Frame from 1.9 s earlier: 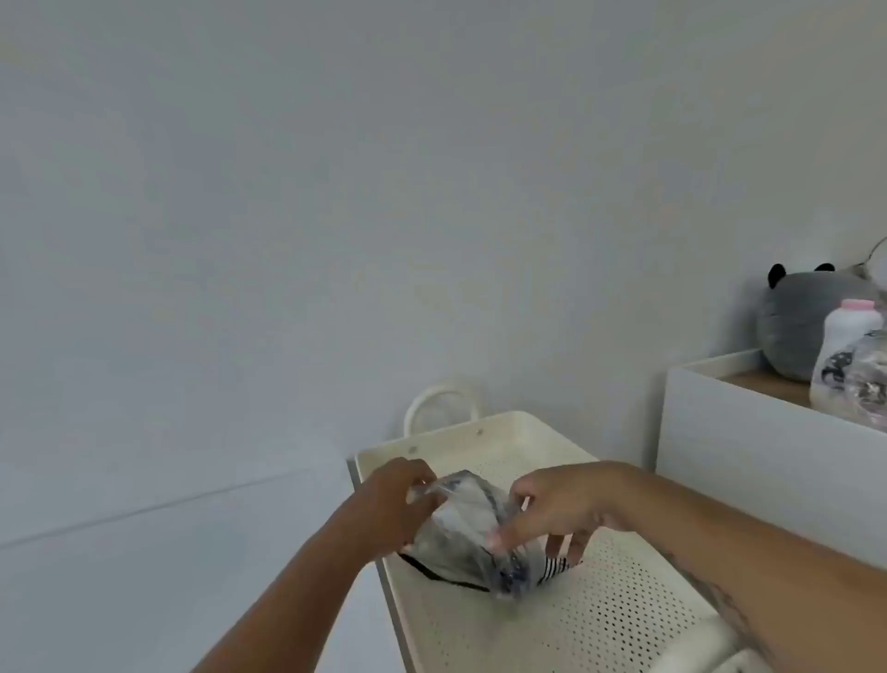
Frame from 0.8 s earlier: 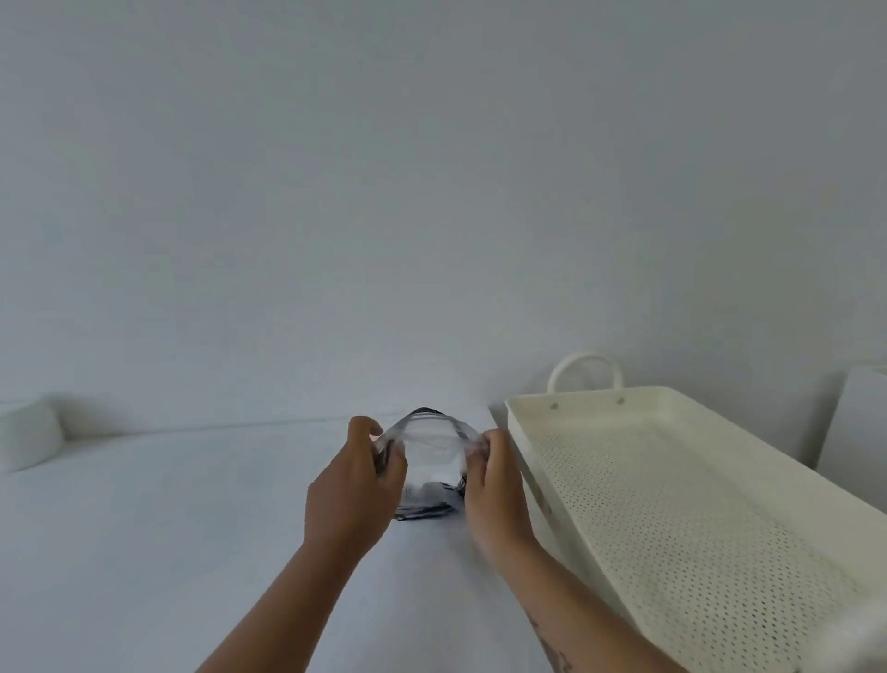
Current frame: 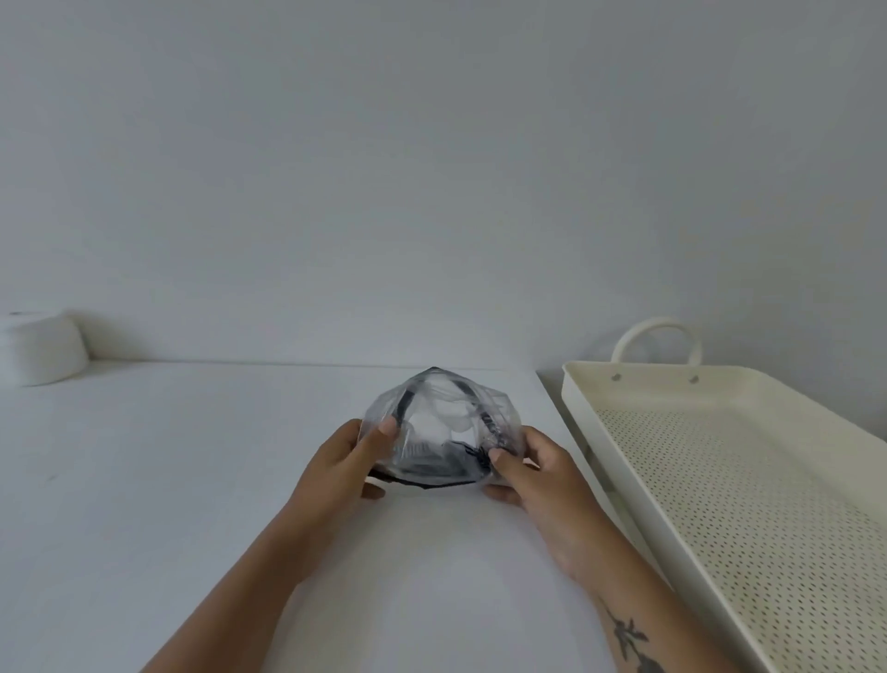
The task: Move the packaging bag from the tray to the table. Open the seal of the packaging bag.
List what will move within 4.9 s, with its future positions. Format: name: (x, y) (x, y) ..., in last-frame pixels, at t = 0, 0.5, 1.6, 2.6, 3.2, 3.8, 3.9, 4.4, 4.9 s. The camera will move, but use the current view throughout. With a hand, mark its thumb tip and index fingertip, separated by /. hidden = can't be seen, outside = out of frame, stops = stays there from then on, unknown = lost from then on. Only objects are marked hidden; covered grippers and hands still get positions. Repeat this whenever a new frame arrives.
clear zip bag with black stripes: (439, 429) (443, 445) (444, 455) (441, 451) (445, 460) (451, 453) (455, 452) (446, 413) (439, 433)
left hand: (394, 424)/(399, 446) (376, 449)/(366, 455) (382, 448)/(375, 447) (392, 412)/(389, 445) (400, 436)/(382, 446) (407, 433)/(372, 409) (410, 442)/(381, 427) (369, 409)/(368, 403) (360, 425)/(351, 426)
right hand: (491, 448)/(484, 447) (508, 458)/(519, 464) (524, 453)/(522, 452) (491, 427)/(486, 416) (507, 436)/(491, 429) (538, 420)/(534, 422) (546, 421)/(539, 419) (514, 415)/(522, 382) (519, 432)/(521, 422)

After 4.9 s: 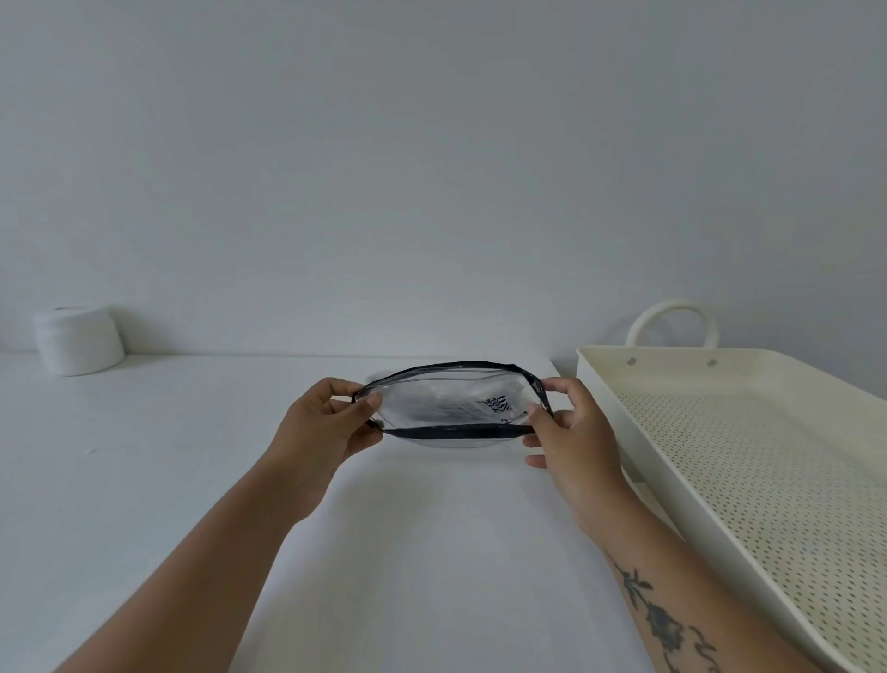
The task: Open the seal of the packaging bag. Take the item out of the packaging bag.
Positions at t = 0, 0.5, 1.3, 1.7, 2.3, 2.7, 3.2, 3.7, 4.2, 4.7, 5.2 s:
clear zip bag with black stripes: (455, 402) (442, 407) (446, 419) (430, 424) (440, 407) stops
left hand: (379, 395)/(370, 396) (380, 397)/(355, 400) (427, 413)/(426, 376) (405, 413)/(403, 395) (447, 451)/(448, 391) (448, 424)/(441, 393) (442, 419)/(428, 412) (399, 400)/(377, 414) (434, 405)/(435, 408) (416, 392)/(417, 414) (431, 416)/(435, 429)
right hand: (533, 403)/(534, 390) (533, 419)/(534, 409) (499, 416)/(485, 408) (476, 429)/(465, 412) (494, 401)/(477, 397) (495, 426)/(493, 376) (509, 414)/(503, 413) (535, 420)/(525, 423) (532, 429)/(516, 413) (473, 431)/(474, 437) (464, 425)/(457, 406)

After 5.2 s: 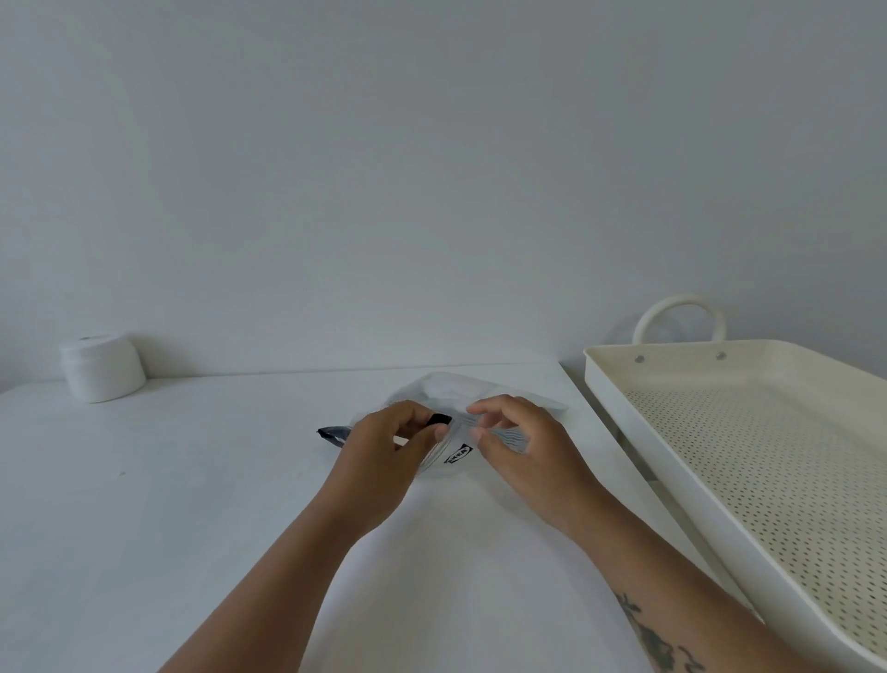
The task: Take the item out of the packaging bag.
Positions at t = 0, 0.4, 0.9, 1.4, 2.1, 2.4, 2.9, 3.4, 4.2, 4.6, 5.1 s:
left hand: (442, 424)/(446, 437) (461, 441)/(461, 446) (458, 437)/(454, 450) (452, 437)/(453, 441) (459, 440)/(458, 449) (457, 437)/(458, 445) (462, 442)/(456, 450) (470, 443)/(467, 448) (459, 438)/(459, 443) stops
right hand: (475, 431)/(466, 413) (468, 433)/(468, 441) (467, 438)/(468, 448) (477, 429)/(471, 430) (473, 439)/(473, 441) (477, 439)/(476, 435) (477, 438)/(475, 443) (474, 440)/(472, 437) (487, 429)/(482, 433) (488, 438)/(487, 442) (485, 441)/(480, 442)

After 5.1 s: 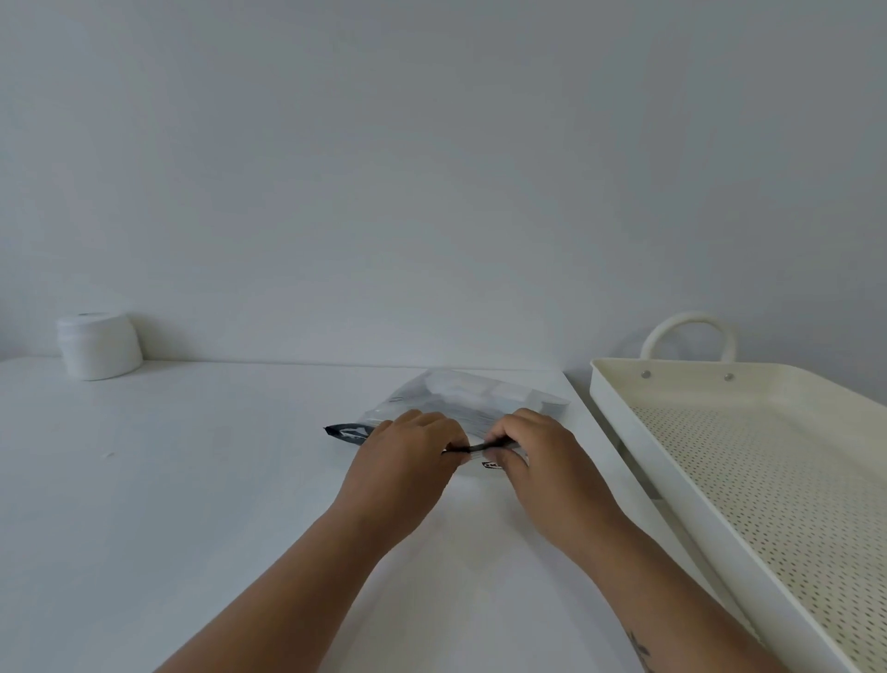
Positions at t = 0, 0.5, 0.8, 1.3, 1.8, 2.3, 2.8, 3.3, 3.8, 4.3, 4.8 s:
left hand: (469, 443)/(468, 445) (460, 438)/(465, 446) (460, 444)/(463, 446) (463, 443)/(461, 456) (469, 450)/(470, 457) (470, 445)/(474, 455) (462, 445)/(464, 456) (463, 445)/(466, 453) (465, 457)/(459, 461) (471, 452)/(469, 456) (464, 449)/(462, 462)
right hand: (487, 447)/(483, 447) (481, 448)/(477, 442) (513, 447)/(501, 459) (492, 442)/(485, 455) (493, 446)/(484, 459) (487, 447)/(478, 460) (490, 449)/(486, 441) (488, 444)/(483, 453) (496, 446)/(491, 458) (483, 451)/(477, 464) (480, 459)/(475, 450)

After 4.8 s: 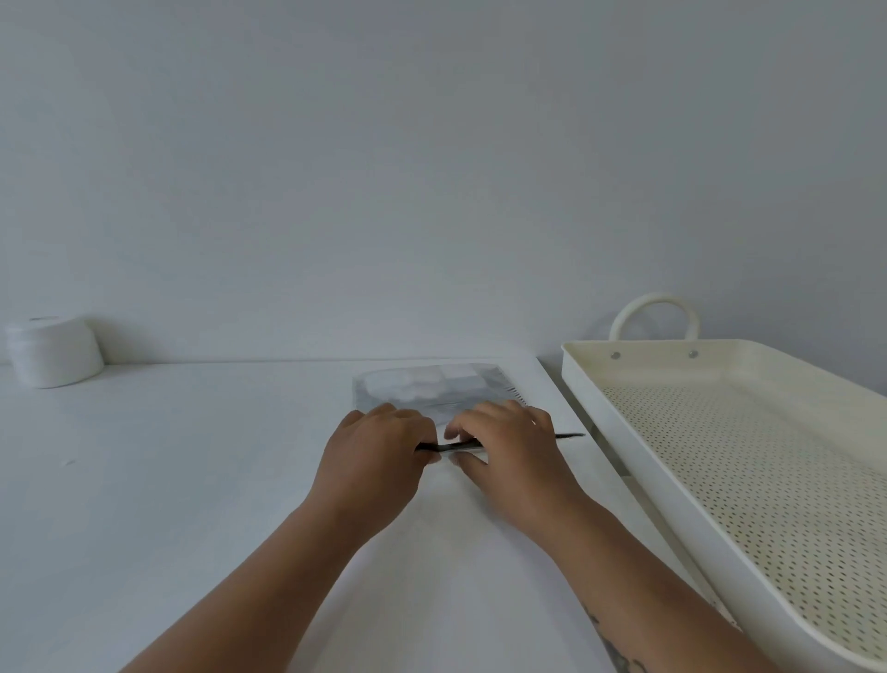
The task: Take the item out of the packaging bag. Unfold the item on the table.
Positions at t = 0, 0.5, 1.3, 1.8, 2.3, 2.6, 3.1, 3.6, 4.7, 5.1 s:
clear zip bag with black stripes: (439, 405) (444, 406) (443, 406) (445, 407) (446, 406) (447, 407) (449, 407) (453, 417) (440, 529) (440, 521)
left hand: (435, 436)/(433, 449) (433, 441)/(435, 447) (433, 443)/(433, 447) (430, 442)/(431, 450) (433, 443)/(433, 453) (433, 439)/(434, 448) (426, 443)/(422, 450) (415, 417)/(414, 414) (420, 452)/(423, 424) (401, 467)/(398, 461)
right hand: (451, 445)/(446, 436) (459, 445)/(451, 446) (455, 446)/(447, 447) (455, 447)/(447, 447) (455, 447)/(450, 450) (449, 451)/(448, 450) (460, 442)/(456, 449) (469, 460)/(449, 468) (458, 450)/(468, 408) (420, 442)/(420, 409)

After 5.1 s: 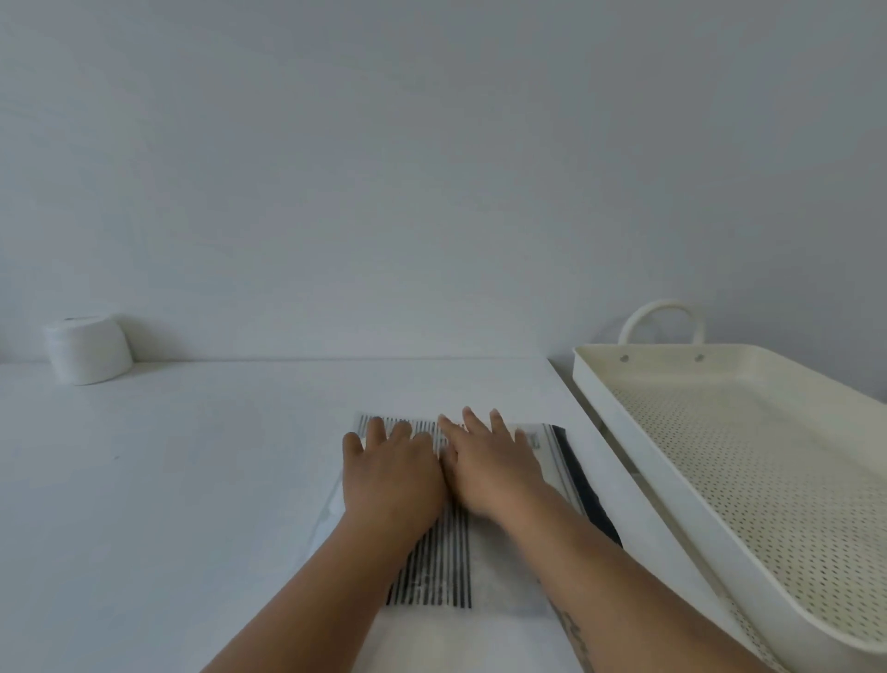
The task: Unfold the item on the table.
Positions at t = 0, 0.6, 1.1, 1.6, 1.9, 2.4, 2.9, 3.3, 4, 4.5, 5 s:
clear zip bag with black stripes: (464, 513) (460, 511) (468, 511) (463, 509) (465, 504) (478, 545) (490, 544) (484, 546) (492, 544) (504, 576) (473, 561)
left hand: (428, 464)/(424, 458) (440, 463)/(432, 439) (438, 461)/(427, 440) (451, 435)/(449, 404) (450, 523)/(440, 471) (436, 507)/(427, 476) (421, 495)/(410, 458) (426, 496)/(409, 458) (494, 567)/(445, 500) (410, 502)/(423, 447) (476, 547)/(430, 485)
right hand: (445, 440)/(443, 409) (452, 451)/(447, 420) (487, 446)/(495, 418) (476, 471)/(476, 418) (467, 528)/(472, 475) (503, 537)/(504, 482) (437, 480)/(426, 450) (500, 471)/(507, 435) (526, 538)/(522, 485) (516, 639)/(532, 588) (495, 520)/(479, 465)

